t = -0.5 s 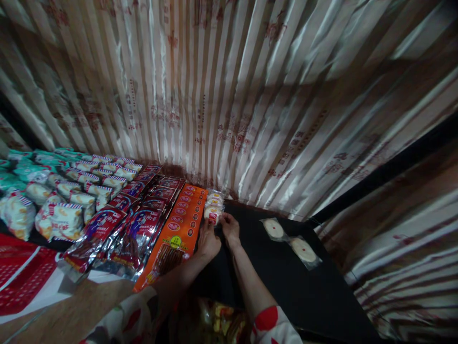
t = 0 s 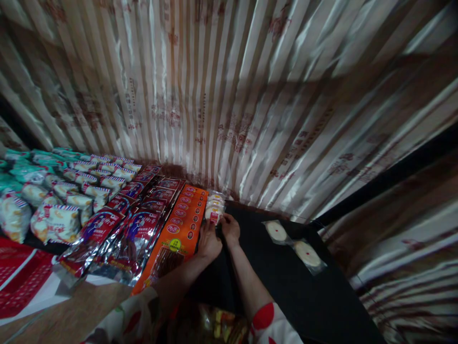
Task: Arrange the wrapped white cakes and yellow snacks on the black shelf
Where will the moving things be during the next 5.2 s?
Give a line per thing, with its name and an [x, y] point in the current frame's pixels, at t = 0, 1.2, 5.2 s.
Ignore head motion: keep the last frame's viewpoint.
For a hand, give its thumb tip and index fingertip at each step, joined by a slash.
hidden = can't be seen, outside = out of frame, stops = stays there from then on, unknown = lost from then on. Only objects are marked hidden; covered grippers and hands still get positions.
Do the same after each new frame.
left hand: [215, 239]/[213, 223] [223, 251]/[224, 238] outside
right hand: [222, 217]/[221, 215] [226, 235]/[227, 230] outside

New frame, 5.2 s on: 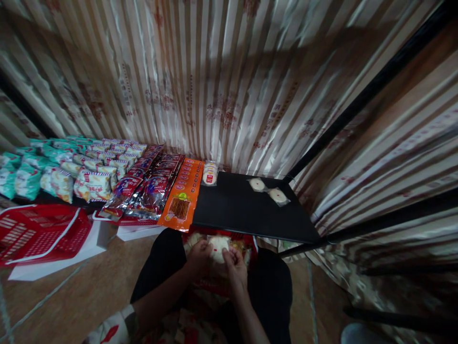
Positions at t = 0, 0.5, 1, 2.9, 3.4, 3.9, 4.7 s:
wrapped white cake with red label: [218, 249] [216, 244] [211, 241] [225, 250] [222, 256] [218, 250] [216, 220]
right hand: [225, 248]/[225, 246] [219, 245]/[221, 237] [219, 246]/[220, 237] [230, 251]/[231, 254] [228, 259]/[227, 263] [226, 249]/[223, 253] [223, 220]/[219, 222]

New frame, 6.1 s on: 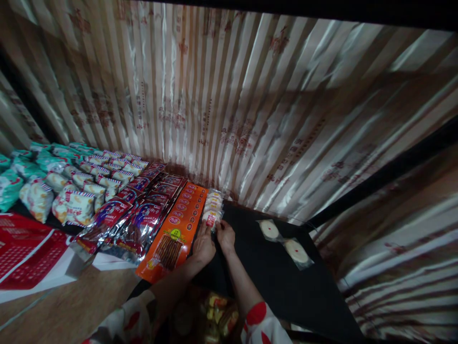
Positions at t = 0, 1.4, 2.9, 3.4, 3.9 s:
left hand: [209, 242]/[209, 225] [209, 240]/[209, 226] outside unknown
right hand: [218, 222]/[217, 222] [220, 225]/[221, 222] [198, 342]/[194, 330] [198, 342]/[193, 323] [197, 341]/[194, 321]

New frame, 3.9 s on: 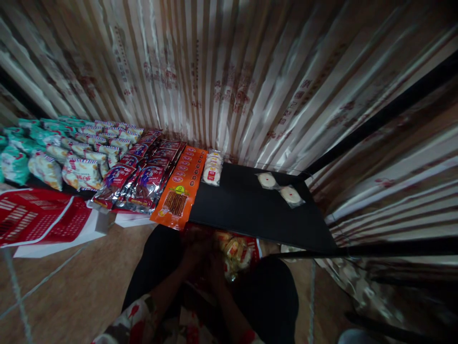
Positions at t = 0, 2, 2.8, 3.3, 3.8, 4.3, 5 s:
wrapped white cake with red label: hidden [209, 256] [213, 256] [214, 257] [214, 248] [209, 253] [203, 254]
right hand: [208, 262]/[204, 251] [219, 256]/[217, 252] [223, 255]/[223, 241] [221, 255]/[219, 245] [222, 252]/[217, 242] [216, 254]/[216, 241] [212, 278]/[202, 256]

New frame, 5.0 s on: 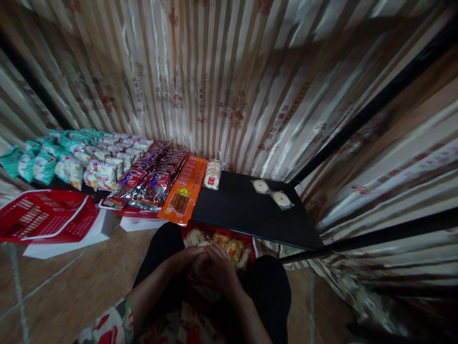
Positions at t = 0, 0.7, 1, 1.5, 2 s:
wrapped white cake with red label: [204, 247] [209, 252] [213, 244] [212, 233] [215, 219]
right hand: [212, 268]/[203, 249] [214, 251]/[212, 249] [219, 243]/[217, 247] [218, 236]/[216, 239] [220, 221]/[219, 225]

